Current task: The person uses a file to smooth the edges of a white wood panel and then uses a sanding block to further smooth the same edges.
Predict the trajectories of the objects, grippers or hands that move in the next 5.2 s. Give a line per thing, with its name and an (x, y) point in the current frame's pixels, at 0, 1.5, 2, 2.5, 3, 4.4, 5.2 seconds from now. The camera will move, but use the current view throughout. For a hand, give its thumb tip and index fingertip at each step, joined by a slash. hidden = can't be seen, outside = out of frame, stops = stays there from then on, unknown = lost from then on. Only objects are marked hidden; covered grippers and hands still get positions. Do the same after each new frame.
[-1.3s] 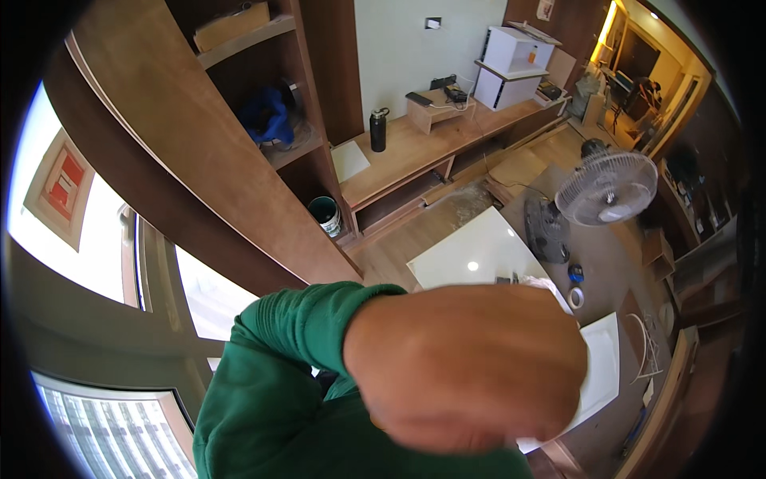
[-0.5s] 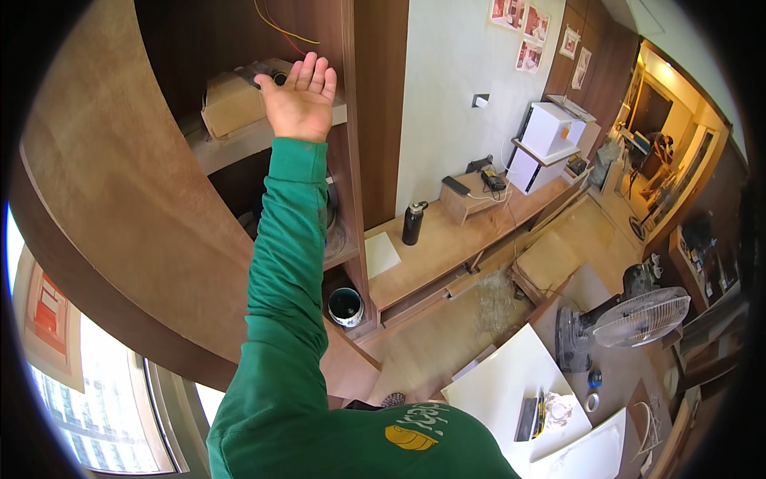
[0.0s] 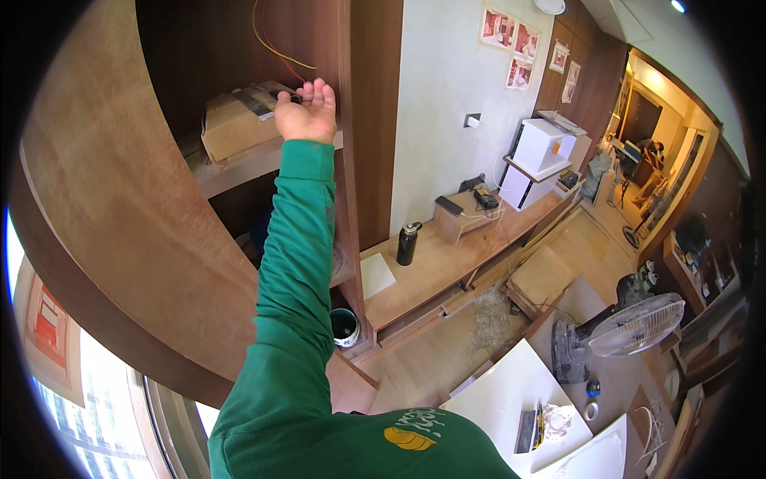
metal file with black handle: (278, 93) outside outside outside outside outside outside
white wood panel with plastic film: (596, 459) (596, 459) outside outside outside outside outside
left hand: (276, 96)/(297, 90) (520, 469)/(510, 470) (521, 464)/(514, 465) (528, 457)/(522, 456) outside/(590, 478) outside outside
right hand: (489, 431)/(481, 437) outside outside outside outside outside outside

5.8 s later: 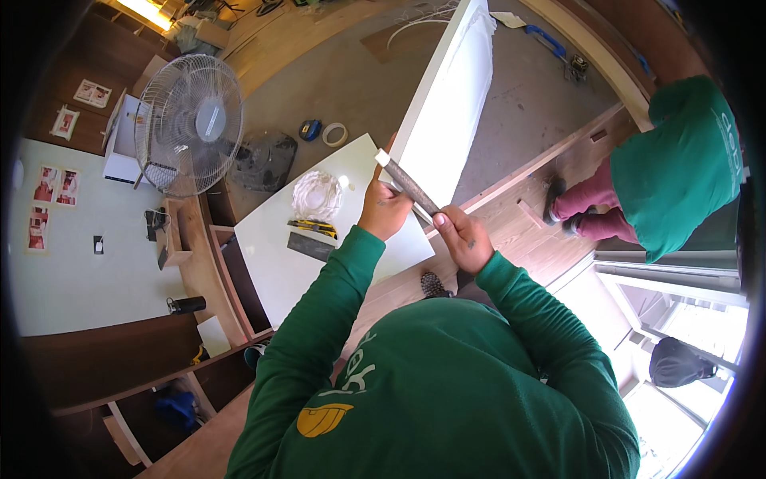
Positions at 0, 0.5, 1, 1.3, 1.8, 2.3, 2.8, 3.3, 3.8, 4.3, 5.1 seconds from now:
metal file with black handle: (434, 212) (431, 217) (422, 172) (432, 211) (459, 228) (474, 227) (479, 219) (487, 212) (461, 184) (447, 207) (451, 93)
white wood panel with plastic film: (445, 105) (441, 113) (446, 108) (450, 113) (461, 114) (468, 106) (471, 102) (475, 98) (475, 106) (472, 114) (463, 103)
left hand: (414, 180)/(419, 166) (408, 185)/(409, 164) (409, 200)/(411, 193) (420, 200)/(417, 172) (446, 202)/(429, 146) (453, 201)/(438, 151) (454, 200)/(441, 152) (455, 188)/(438, 140) (435, 207)/(421, 158) (440, 208)/(427, 148) (418, 205)/(412, 146)
right hand: (436, 215)/(440, 225) (433, 221)/(436, 231) (424, 178)/(427, 195) (436, 215)/(442, 226) (463, 230)/(473, 246) (481, 233)/(492, 248) (482, 225)/(495, 236) (491, 224)/(489, 188) (475, 212)/(466, 173) (463, 228)/(455, 195) (459, 123)/(456, 87)

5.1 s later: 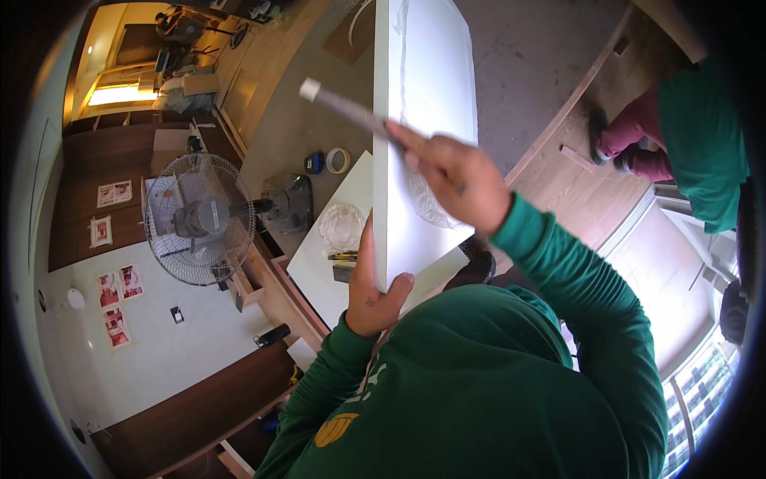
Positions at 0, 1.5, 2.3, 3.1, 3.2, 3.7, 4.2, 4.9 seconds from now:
metal file with black handle: (393, 134) (434, 147) (467, 172) (499, 176) (494, 182) (450, 64) (443, 31) (453, 45)
white wood panel with plastic film: (421, 126) (429, 122) (441, 137) (442, 125) (444, 119) (447, 109) (442, 96) (430, 98)
left hand: (400, 277)/(377, 210) (422, 279)/(396, 209) (436, 255)/(428, 217) (439, 172)/(422, 133) (454, 188)/(433, 138) (449, 202)/(443, 134) (446, 201)/(443, 134) (447, 199)/(423, 130)
right hand: (419, 164)/(393, 125) (478, 178)/(434, 142) (440, 179)/(450, 126) (511, 194)/(496, 154) (504, 198)/(488, 159) (470, 81)/(443, 48) (458, 42)/(434, 22) (483, 62)/(454, 40)

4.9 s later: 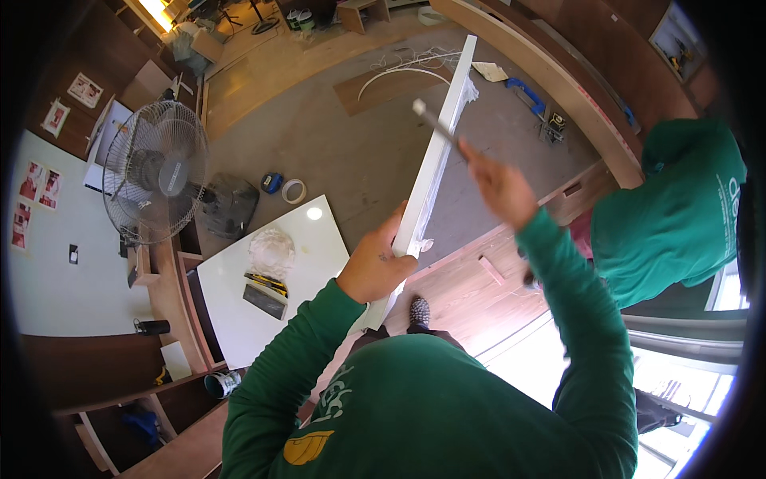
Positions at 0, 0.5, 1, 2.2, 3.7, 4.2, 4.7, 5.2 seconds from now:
metal file with black handle: (461, 150) (461, 129) (450, 200) (422, 301) (459, 295) (436, 311) (430, 347) (419, 312)
white wood panel with plastic film: (431, 180) (428, 180) (429, 195) (443, 191) (426, 210) (424, 216) (422, 222) (417, 222)
left hand: (409, 256)/(411, 200) (412, 256)/(410, 198) (418, 258)/(419, 206) (407, 323)/(409, 261) (395, 311)/(382, 262) (399, 310)/(391, 260) (413, 311)/(403, 254) (412, 316)/(401, 257)
right hand: (475, 172)/(464, 146) (472, 146)/(463, 127) (464, 225)/(453, 196) (442, 318)/(421, 281) (456, 306)/(452, 268) (452, 330)/(437, 298) (446, 367)/(427, 336) (437, 343)/(419, 307)

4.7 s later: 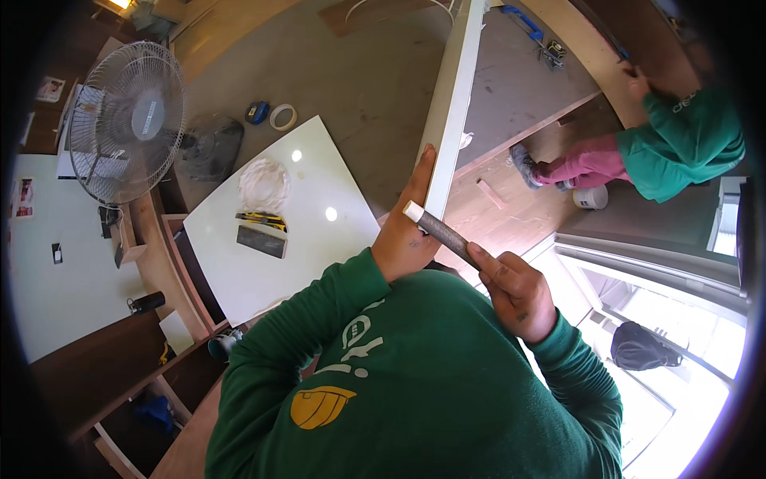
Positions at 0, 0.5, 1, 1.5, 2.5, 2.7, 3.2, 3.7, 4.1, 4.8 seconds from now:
metal file with black handle: (473, 256) (460, 215) (454, 229) (462, 237) (456, 206) (452, 214) (449, 224) (507, 119) (507, 262) (511, 251)
white wood panel with plastic film: (452, 114) (444, 115) (444, 116) (446, 117) (452, 110) (450, 104) (450, 91) (448, 83) (472, 69) (458, 71)
left hand: (446, 218)/(434, 150) (444, 225)/(431, 154) (445, 221)/(433, 152) (444, 221)/(436, 154) (443, 227)/(434, 157) (443, 227)/(432, 157) (430, 222)/(421, 153) (423, 218)/(410, 153) (427, 206)/(437, 149) (457, 112)/(454, 65)
right hand: (490, 280)/(472, 242) (482, 251)/(463, 207) (480, 260)/(458, 220) (482, 257)/(464, 217) (472, 240)/(456, 194) (471, 249)/(455, 207) (470, 236)/(454, 195) (505, 99)/(500, 80) (504, 240)/(502, 239) (504, 248)/(505, 245)

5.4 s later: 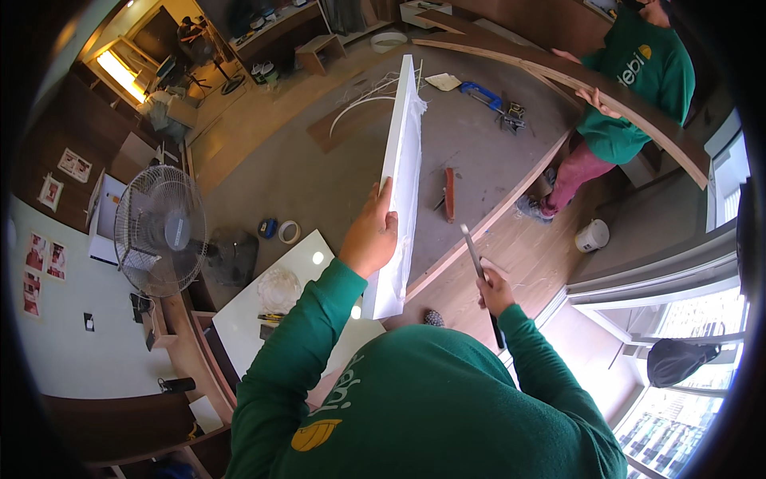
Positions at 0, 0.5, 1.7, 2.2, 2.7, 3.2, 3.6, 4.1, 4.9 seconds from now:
metal file with black handle: (483, 283) (442, 202) (409, 135) (421, 154) (422, 143) (428, 132) (428, 153) (427, 146) (427, 103)
white wood panel with plastic film: (399, 198) (401, 190) (411, 167) (410, 178) (410, 171) (411, 170) (409, 171) (416, 171) (418, 165)
left hand: (393, 213)/(383, 182) (397, 217)/(371, 184) (408, 202)/(397, 163) (416, 206)/(401, 164) (421, 197)/(403, 159) (423, 199)/(408, 166) (421, 201)/(408, 172) (423, 167)/(407, 143) (425, 173)/(408, 140)
right hand: (478, 280)/(478, 272) (440, 210)/(436, 179) (425, 157)/(409, 133) (444, 172)/(421, 146) (437, 161)/(417, 138) (439, 151)/(423, 129) (449, 167)/(429, 146) (441, 157)/(423, 132) (441, 120)/(427, 103)

